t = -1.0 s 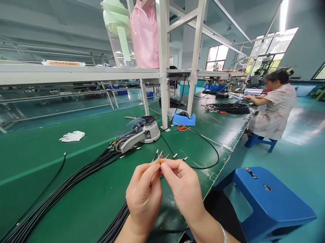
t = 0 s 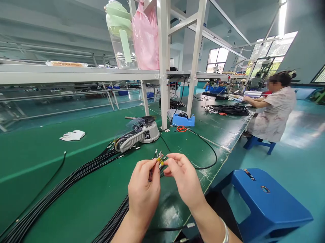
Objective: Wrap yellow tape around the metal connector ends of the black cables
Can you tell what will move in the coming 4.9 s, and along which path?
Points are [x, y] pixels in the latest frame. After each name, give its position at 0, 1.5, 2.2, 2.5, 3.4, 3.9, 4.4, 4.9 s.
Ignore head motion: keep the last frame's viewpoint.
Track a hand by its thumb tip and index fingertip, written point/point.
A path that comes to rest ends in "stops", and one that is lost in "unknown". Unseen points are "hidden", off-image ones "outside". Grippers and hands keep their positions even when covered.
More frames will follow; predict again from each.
black cable with metal connector: [160, 157] [165, 157] [166, 160] [168, 160] [183, 173] [188, 180] [191, 179] [192, 182]
piece of yellow tape: [161, 163] [164, 160] [165, 163] [166, 163] [185, 171] [190, 177] [192, 178] hidden
left hand: [158, 166]/[159, 163] [162, 168]/[163, 166] [165, 167]/[166, 173] [166, 167]/[167, 176] [184, 176]/[182, 181] [189, 181]/[188, 192] [194, 179]/[193, 192] [194, 184]/[194, 196]
right hand: [168, 159]/[167, 157] [166, 164]/[164, 165] [169, 165]/[167, 168] [171, 164]/[169, 168] [188, 170]/[188, 168] [193, 173]/[194, 176] [194, 173]/[195, 179] [196, 178]/[197, 183]

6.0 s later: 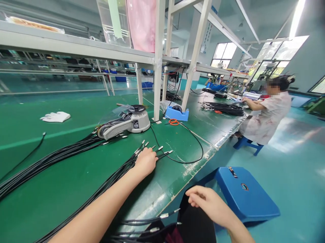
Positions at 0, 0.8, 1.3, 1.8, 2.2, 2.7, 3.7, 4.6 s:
black cable with metal connector: [153, 154] [158, 153] [156, 154] [154, 155] [153, 156] [150, 160] [149, 158] [152, 159]
piece of yellow tape: hidden hidden hidden [150, 110] [161, 163] [151, 167] [149, 165] [151, 162]
right hand: [190, 195]/[186, 199] [157, 147]/[158, 150] [144, 105]/[145, 107] [151, 108]/[150, 110] [165, 184]/[163, 167] [157, 186]/[154, 168] [155, 181]/[150, 165] [151, 166]/[151, 170]

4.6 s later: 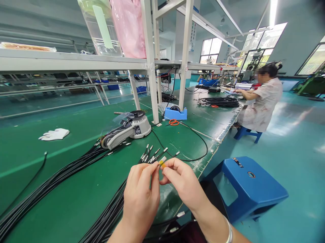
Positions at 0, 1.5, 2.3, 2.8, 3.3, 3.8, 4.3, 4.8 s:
black cable with metal connector: [162, 161] [165, 163] [171, 193] [182, 172] [197, 172] [192, 177] [200, 179] [201, 184]
piece of yellow tape: [161, 163] [164, 166] [170, 196] [184, 170] [191, 172] [197, 173] hidden hidden
left hand: [156, 170]/[159, 165] [165, 169]/[164, 177] [169, 196]/[167, 209] [182, 176]/[183, 179] [194, 176]/[196, 176] [186, 182]/[189, 182] [201, 178]/[200, 191] [201, 187]/[203, 199]
right hand: [162, 167]/[163, 171] [168, 169]/[169, 174] [169, 194]/[168, 190] [189, 169]/[188, 170] [201, 170]/[200, 175] [202, 171]/[204, 176] [204, 176]/[206, 181] [204, 183]/[207, 189]

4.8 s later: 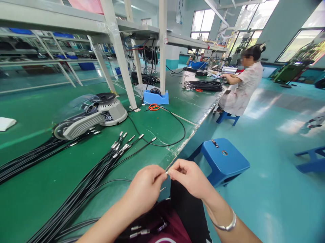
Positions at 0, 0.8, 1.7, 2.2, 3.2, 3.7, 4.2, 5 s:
black cable with metal connector: hidden [155, 140] [132, 143] [112, 145] [120, 150] [118, 149] [122, 147] [126, 153]
piece of yellow tape: hidden hidden hidden [118, 97] [117, 155] [117, 156] [120, 152] [124, 155]
left hand: [167, 175]/[167, 187] [152, 143]/[156, 141] unknown
right hand: [170, 172]/[172, 177] [162, 142]/[161, 143] [109, 93]/[112, 95] [121, 98]/[119, 101] [122, 181]/[122, 160] [121, 179]/[120, 159] [125, 177]/[125, 159] [128, 162]/[130, 167]

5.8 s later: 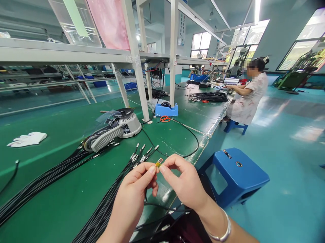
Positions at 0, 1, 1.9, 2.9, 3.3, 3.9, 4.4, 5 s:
black cable with metal connector: [159, 161] [170, 171] [178, 172] [185, 171] [188, 176] [191, 184] hidden hidden
black cable with metal connector: hidden hidden hidden hidden hidden hidden [137, 162] [137, 172]
piece of yellow tape: [158, 164] [172, 170] [183, 167] [188, 170] hidden hidden hidden hidden
left hand: [158, 166]/[159, 175] [170, 174]/[170, 180] [175, 172]/[176, 185] [185, 169]/[185, 181] [189, 175]/[187, 187] [191, 186]/[193, 196] [139, 167]/[141, 170] [135, 182]/[136, 183]
right hand: [164, 168]/[164, 173] [177, 168]/[176, 170] [186, 165]/[189, 170] [191, 167]/[194, 173] [191, 174]/[193, 177] [192, 182]/[197, 187] [201, 184]/[199, 186] [139, 167]/[141, 170]

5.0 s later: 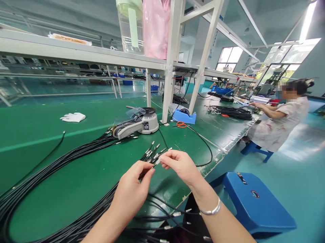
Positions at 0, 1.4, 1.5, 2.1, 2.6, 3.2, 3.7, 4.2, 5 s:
black cable with metal connector: [157, 163] [148, 153] [147, 152] [149, 155] [148, 153] [149, 153] [151, 153] [154, 154] [155, 156]
piece of yellow tape: hidden hidden [155, 106] [151, 160] [149, 159] [150, 159] [150, 155] [152, 157] [152, 158]
right hand: [160, 158]/[160, 162] [152, 101]/[153, 103] [156, 105]/[155, 106] [152, 180]/[153, 162] [149, 179]/[150, 162] [149, 179]/[149, 162] [163, 165]/[158, 161] [153, 161]/[154, 166] [156, 162]/[156, 166]

